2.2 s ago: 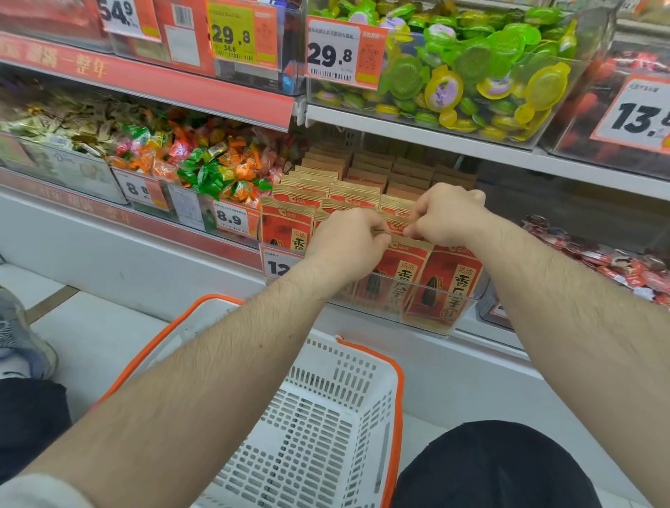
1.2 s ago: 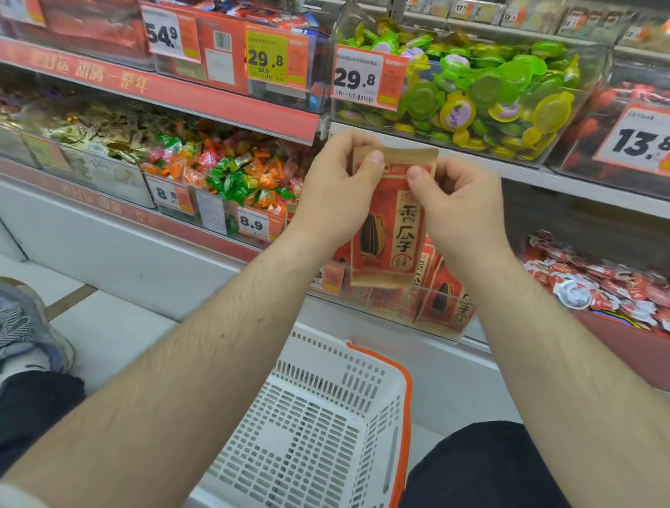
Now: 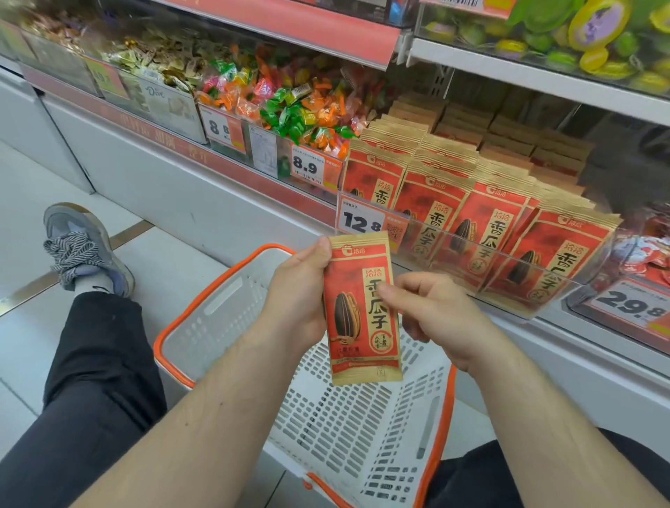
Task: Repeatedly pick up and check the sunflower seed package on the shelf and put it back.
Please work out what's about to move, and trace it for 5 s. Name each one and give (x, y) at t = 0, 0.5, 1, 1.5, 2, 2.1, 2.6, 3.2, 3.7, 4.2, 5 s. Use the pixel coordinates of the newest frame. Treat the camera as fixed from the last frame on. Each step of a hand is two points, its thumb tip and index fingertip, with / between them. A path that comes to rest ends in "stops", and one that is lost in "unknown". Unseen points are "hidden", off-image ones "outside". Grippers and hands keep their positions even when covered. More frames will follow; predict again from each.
red sunflower seed packet: (361, 309) (372, 282) (360, 311) (371, 326) (351, 305) (352, 306) (356, 306) (363, 319) (347, 300) (351, 307) (369, 331)
left hand: (325, 238)/(355, 248) (352, 267)/(370, 264) (389, 310)/(370, 278) (395, 330)/(395, 294) (365, 290)/(348, 276) (365, 292)/(349, 277) (359, 312)/(374, 290) (359, 327)/(384, 297) (335, 298)/(376, 288) (368, 300)/(366, 296) (372, 331)/(386, 318)
right hand: (377, 283)/(379, 307) (380, 298)/(377, 302) (372, 294)/(370, 308) (389, 281)/(385, 300) (363, 350)/(373, 367) (366, 350)/(373, 369) (355, 330)/(364, 342) (393, 276)/(378, 296) (366, 343)/(363, 321) (350, 333)/(364, 326) (385, 292)/(375, 302)

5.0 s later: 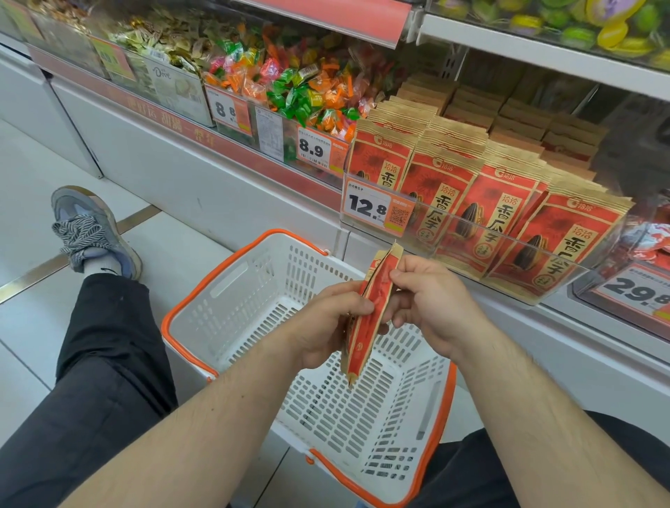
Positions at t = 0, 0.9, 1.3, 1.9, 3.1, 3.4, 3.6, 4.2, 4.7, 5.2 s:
red sunflower seed packet: (372, 312) (357, 294) (372, 292) (515, 193) (492, 216) stops
left hand: (375, 311)/(390, 300) (359, 281)/(370, 290) (376, 271)/(413, 288) (472, 164)/(496, 177) (498, 165)/(508, 165) (564, 163)/(567, 153) (580, 155)/(579, 148) (563, 156)/(551, 136) (573, 170)/(572, 142) (579, 177)/(568, 175)
right hand: (389, 274)/(379, 284) (366, 329)/(369, 351) (369, 300)/(373, 292) (525, 198)/(540, 179) (531, 197)/(539, 210) (595, 179)/(591, 166) (618, 156)/(597, 158) (558, 150)/(558, 142) (584, 170)/(591, 202) (581, 186)/(565, 190)

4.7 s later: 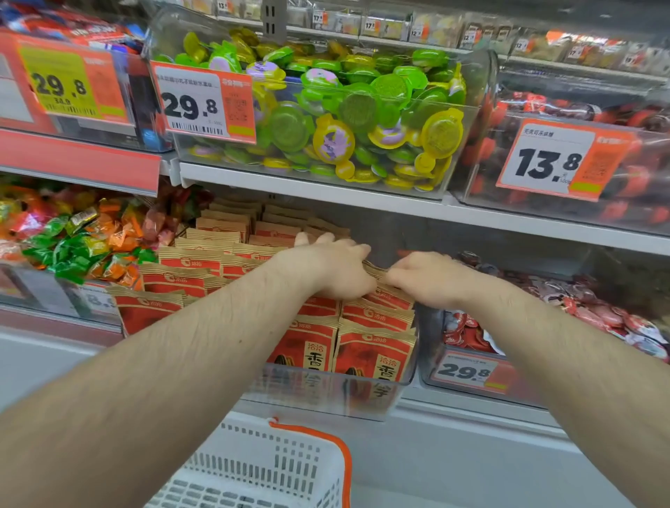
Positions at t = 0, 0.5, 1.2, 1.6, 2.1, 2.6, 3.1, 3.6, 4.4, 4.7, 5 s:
red sunflower seed packet: hidden hidden (370, 271) (371, 273) (377, 256) (305, 335) (247, 470) (226, 460) outside outside outside
left hand: (370, 276)/(368, 243) (372, 287)/(372, 277) (342, 247)/(343, 232) (340, 254)/(334, 278) (356, 253)/(380, 243) (290, 278)/(312, 270) (207, 382)/(246, 377) (202, 428)/(227, 416) outside/(248, 444) outside/(244, 503) (206, 483)/(232, 470)
right hand: (381, 272)/(396, 300) (385, 286)/(376, 289) (384, 264)/(388, 277) (381, 262)/(385, 275) (397, 219)/(396, 227) (332, 244)/(339, 253) (277, 373)/(258, 398) (234, 470)/(234, 456) (241, 431)/(235, 466) (241, 436)/(221, 482) (215, 455)/(221, 501)

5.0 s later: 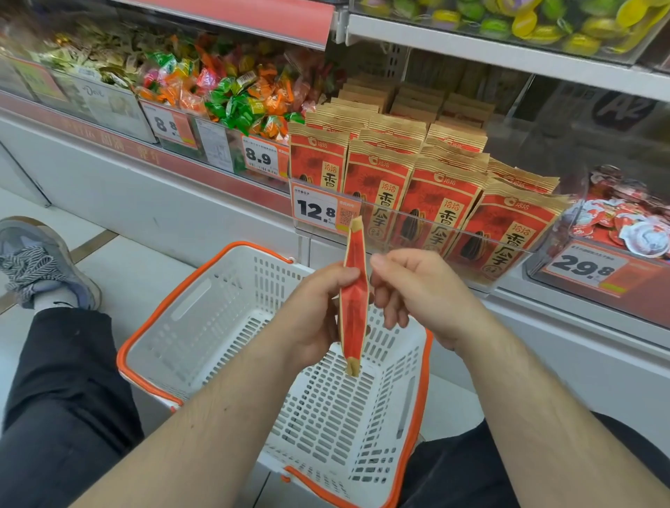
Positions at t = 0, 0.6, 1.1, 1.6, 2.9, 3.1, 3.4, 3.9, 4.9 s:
red sunflower seed packet: (354, 296) (348, 284) (350, 294) (352, 293) (343, 282) (342, 281) (345, 285) (360, 285) (539, 202)
left hand: (367, 271)/(374, 279) (350, 260)/(356, 263) (330, 267)/(373, 273) (323, 255)/(351, 258) (365, 284)/(363, 278) (358, 279)/(358, 272) (357, 281)/(359, 277) (363, 276)/(370, 273) (535, 151)/(511, 128)
right hand: (370, 259)/(371, 289) (364, 324)/(368, 340) (349, 291)/(356, 289) (373, 277)/(377, 292) (341, 315)/(362, 341) (348, 334)/(351, 350) (352, 337)/(353, 353) (357, 303)/(371, 267) (600, 209)/(583, 211)

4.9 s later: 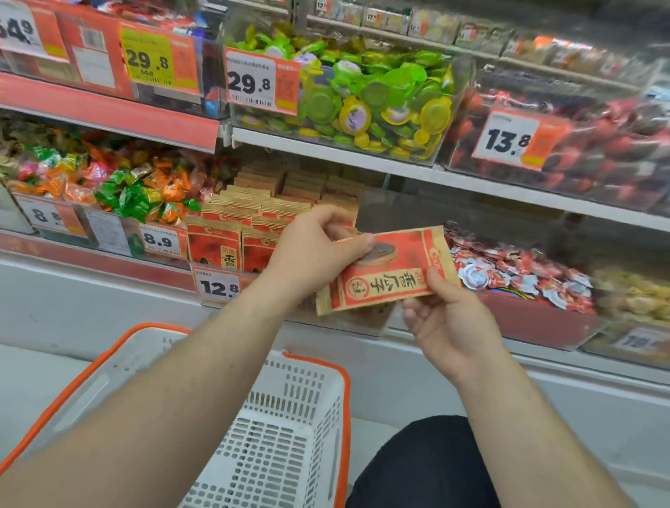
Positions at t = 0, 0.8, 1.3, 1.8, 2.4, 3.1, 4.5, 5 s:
red sunflower seed packet: (385, 269) (392, 206) (377, 221) (372, 206) stops
red sunflower seed packet: hidden hidden hidden hidden (376, 226) (338, 199) (248, 335) (252, 349)
left hand: (374, 235)/(357, 218) (379, 269)/(379, 244) (378, 264)/(378, 240) (382, 262)/(379, 241) (385, 268)/(375, 238) (331, 146)/(340, 152) (226, 337)/(228, 317) (229, 337)/(236, 321)
right hand: (423, 270)/(413, 273) (412, 214)/(404, 205) (396, 209)/(393, 207) (368, 232)/(370, 217) (389, 214)/(381, 218) (351, 160)/(362, 153) (276, 324)/(261, 318) (286, 311)/(272, 314)

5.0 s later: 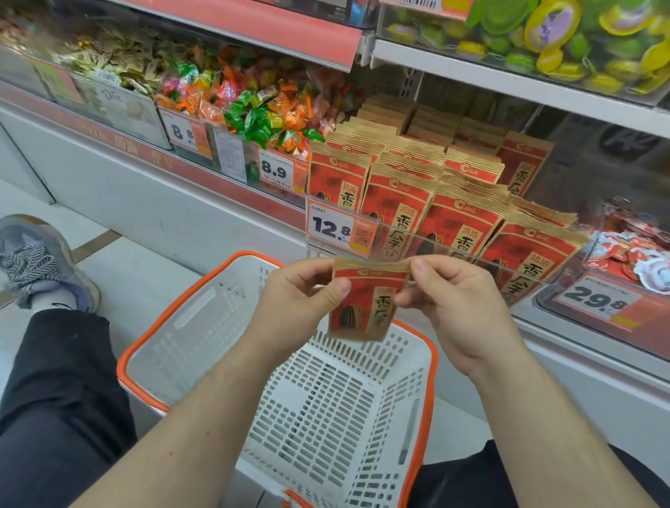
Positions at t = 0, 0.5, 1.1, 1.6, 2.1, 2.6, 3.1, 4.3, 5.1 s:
red sunflower seed packet: (366, 299) (360, 308) (361, 289) (360, 292) (356, 304) (357, 332) (363, 334) (348, 307) (358, 311)
left hand: (347, 280)/(356, 265) (335, 259)/(348, 260) (338, 277)/(351, 271) (333, 268)/(357, 279) (340, 287)/(345, 286) (366, 338)/(372, 304) (369, 337)/(380, 323) (331, 290)/(369, 284) (337, 285)/(356, 281)
right hand: (409, 266)/(394, 265) (381, 290)/(378, 318) (379, 302)/(369, 313) (381, 321)/(361, 305) (361, 341)/(360, 316) (367, 294)/(366, 315) (372, 295)/(370, 318) (349, 327)/(357, 319) (391, 276)/(381, 293)

